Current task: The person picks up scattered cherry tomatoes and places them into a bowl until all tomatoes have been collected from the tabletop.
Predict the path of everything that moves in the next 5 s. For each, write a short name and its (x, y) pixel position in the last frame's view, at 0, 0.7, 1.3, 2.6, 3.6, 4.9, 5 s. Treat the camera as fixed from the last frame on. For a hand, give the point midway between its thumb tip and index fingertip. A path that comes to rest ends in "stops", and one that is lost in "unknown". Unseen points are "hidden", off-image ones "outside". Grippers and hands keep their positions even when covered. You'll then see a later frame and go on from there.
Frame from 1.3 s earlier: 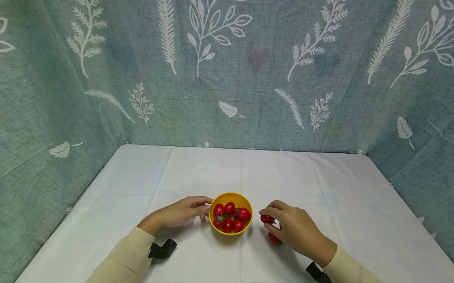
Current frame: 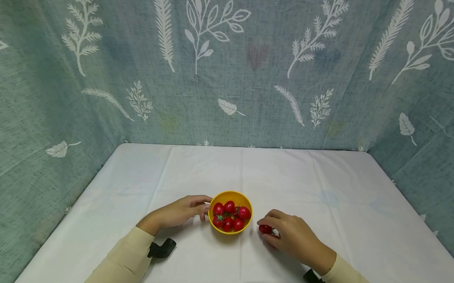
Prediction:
red cherry tomato: (265, 229) (263, 232) (264, 233) (242, 220) (237, 218) (233, 220) (233, 220)
right hand: (251, 230) (250, 235) (250, 235) (230, 220) (238, 224) (261, 240) (261, 240)

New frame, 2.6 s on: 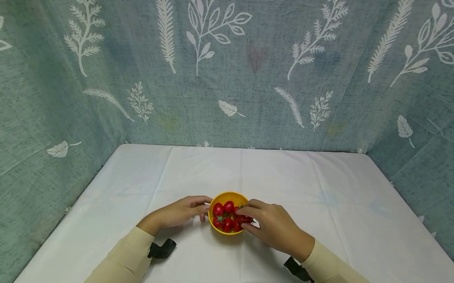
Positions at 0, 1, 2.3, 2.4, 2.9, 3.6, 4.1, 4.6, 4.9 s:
red cherry tomato: hidden hidden (272, 238) (272, 238) (273, 238) (262, 230) (247, 221) (240, 216) (241, 215)
right hand: (230, 221) (239, 224) (261, 240) (261, 240) (261, 239) (250, 233) (236, 223) (228, 218) (228, 216)

